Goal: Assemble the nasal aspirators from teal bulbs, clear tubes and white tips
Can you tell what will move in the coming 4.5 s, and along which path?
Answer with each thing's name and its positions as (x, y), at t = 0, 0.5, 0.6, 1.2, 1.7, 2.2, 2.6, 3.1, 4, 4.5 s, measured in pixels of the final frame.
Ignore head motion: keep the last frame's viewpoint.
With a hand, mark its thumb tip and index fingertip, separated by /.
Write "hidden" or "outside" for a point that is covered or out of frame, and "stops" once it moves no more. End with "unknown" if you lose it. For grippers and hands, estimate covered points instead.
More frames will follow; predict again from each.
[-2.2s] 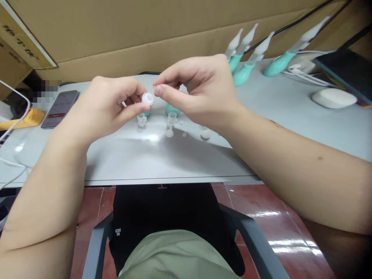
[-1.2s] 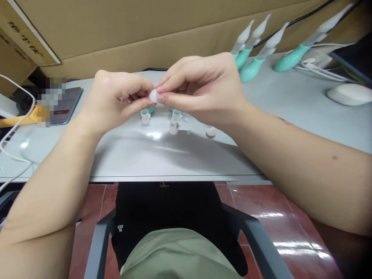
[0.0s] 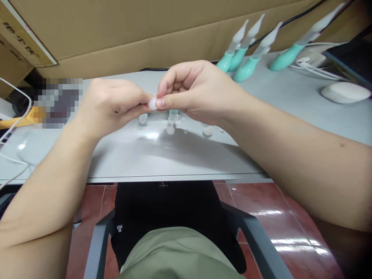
white tip: (153, 104) (140, 98) (134, 106) (138, 133) stops
clear tube: (143, 119) (143, 119) (143, 119) (143, 119) (142, 118) (148, 97) (148, 95) (150, 97) (150, 89) (155, 92)
left hand: (192, 120)/(185, 110) (143, 110)/(147, 102) (133, 111)/(141, 107) (138, 129)/(140, 122) (140, 120)/(138, 122) (153, 98)/(144, 100) (153, 106)/(147, 99) (158, 103)/(148, 101) (159, 101)/(146, 92) (167, 90)/(151, 93)
right hand: (147, 111)/(161, 96) (142, 96)/(157, 95) (156, 99)/(153, 106) (152, 123)/(164, 125) (155, 111)/(154, 119) (150, 93)/(150, 95) (149, 92)/(152, 98) (140, 94)/(153, 93) (142, 92)/(153, 89) (154, 96)/(166, 95)

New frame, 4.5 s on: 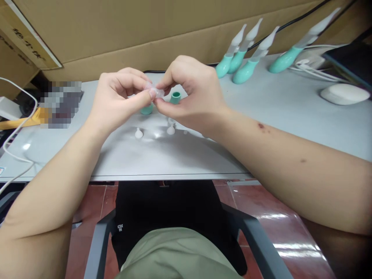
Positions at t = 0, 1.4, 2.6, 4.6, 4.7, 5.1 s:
clear tube: (155, 94) (167, 67) (158, 88) (155, 97) (156, 95) (154, 97)
teal bulb: (146, 109) (146, 109) (148, 103) hidden (144, 108) (141, 104)
left hand: (167, 92)/(152, 95) (182, 105)/(169, 82) (167, 108)/(159, 105) unknown
right hand: (155, 98)/(166, 97) (167, 80)/(159, 73) (147, 91)/(158, 79) (150, 102)/(163, 97) (151, 104)/(166, 97) (145, 107)/(164, 96)

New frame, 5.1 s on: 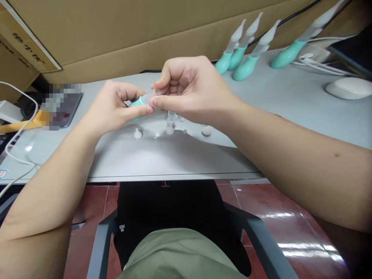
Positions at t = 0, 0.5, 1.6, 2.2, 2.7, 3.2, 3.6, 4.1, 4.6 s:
white tip: (138, 134) (138, 134) (155, 82) (155, 94) (154, 98) (154, 92) (136, 80) (130, 80) (133, 78)
clear tube: (151, 97) (149, 97) (148, 97) (148, 98) (146, 100) (146, 96) (138, 91) (132, 91) (133, 90)
teal bulb: (138, 105) (137, 104) (137, 113) (136, 105) (135, 105) (137, 102) (138, 105) (136, 104) (136, 101)
left hand: (167, 113)/(143, 114) (162, 110)/(149, 108) (153, 99)/(149, 107) (153, 104)/(146, 110) (151, 106)/(149, 109) (157, 99)/(151, 102) (147, 92)/(138, 91) (145, 91)/(133, 77) (160, 119)/(160, 120)
right hand: (143, 107)/(161, 96) (144, 101)/(157, 98) (154, 82)/(160, 84) (150, 95)/(153, 95) (150, 97)/(151, 98) (153, 94)/(148, 96) (182, 108)/(180, 117) (187, 128)/(180, 135) (189, 124)/(185, 135)

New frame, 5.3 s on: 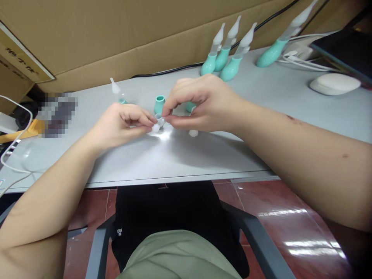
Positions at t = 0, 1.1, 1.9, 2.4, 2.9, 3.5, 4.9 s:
white tip: (156, 127) (155, 108) (156, 111) (155, 115) (155, 112) (154, 115) (155, 118)
left hand: (153, 132)/(154, 132) (160, 115)/(153, 102) (162, 118)/(159, 107) (162, 120)/(157, 110) (159, 118)/(156, 108) (158, 120)/(158, 112) (157, 124)/(157, 117)
right hand: (166, 117)/(167, 124) (160, 106)/(162, 113) (153, 114)/(159, 109) (155, 123)/(154, 115) (157, 108)/(165, 118) (158, 114)/(166, 121) (154, 117)/(162, 122)

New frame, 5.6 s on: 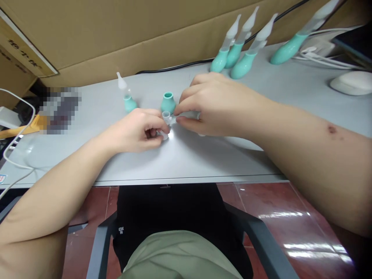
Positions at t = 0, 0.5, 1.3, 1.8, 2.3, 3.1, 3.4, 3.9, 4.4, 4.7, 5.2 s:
clear tube: (167, 118) (166, 120) (166, 110) (166, 109) (166, 104) (167, 107) (168, 107) (169, 106) (171, 108) (185, 73) (187, 76)
small clear valve ring: hidden (176, 120) (168, 105) hidden hidden hidden hidden hidden hidden hidden hidden
left hand: (156, 139)/(167, 142) (155, 121)/(168, 120) (163, 110)/(162, 113) (162, 108)/(165, 113) (168, 112)/(166, 109) (165, 110)/(163, 114) (162, 107)/(162, 110) (166, 99)/(161, 111) (168, 106)/(164, 112) (182, 97)/(178, 74) (179, 104)/(176, 101)
right hand: (180, 115)/(180, 124) (177, 117)/(184, 128) (170, 103)/(170, 111) (169, 106)/(169, 111) (157, 112)/(168, 102) (168, 107)/(166, 109) (162, 110)/(162, 109) (167, 114)/(174, 114) (172, 111)/(159, 105) (177, 90)/(183, 78) (166, 89)/(190, 82)

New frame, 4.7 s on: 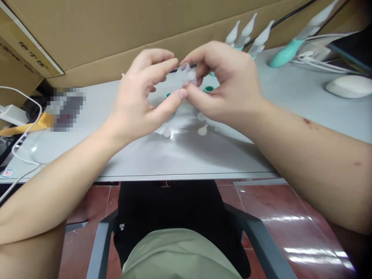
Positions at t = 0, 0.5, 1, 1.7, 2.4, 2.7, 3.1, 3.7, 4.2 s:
white tip: (167, 133) (167, 133) (167, 133) (167, 133) (167, 133) (167, 133) (167, 133) (164, 134) (183, 82)
clear tube: (187, 75) (189, 78) (181, 85) (179, 91) (178, 96) (176, 96) (175, 95) (169, 92) (172, 99)
teal bulb: (170, 103) (172, 105) (170, 106) (169, 106) (166, 109) (164, 108) (164, 108) (162, 112) (159, 107)
left hand: (183, 97)/(180, 76) (180, 105)/(177, 101) (188, 104)/(179, 105) (191, 105)/(178, 112) (177, 109)/(173, 115) (176, 107)/(175, 113) (175, 107)/(177, 108) (169, 96)/(168, 101) (166, 105)/(172, 106)
right hand: (179, 91)/(185, 79) (169, 90)/(191, 83) (172, 90)/(170, 76) (136, 110)/(144, 74) (169, 100)/(178, 99) (169, 99)/(179, 100) (161, 104)/(173, 98) (165, 133)/(168, 138) (175, 82)/(186, 85)

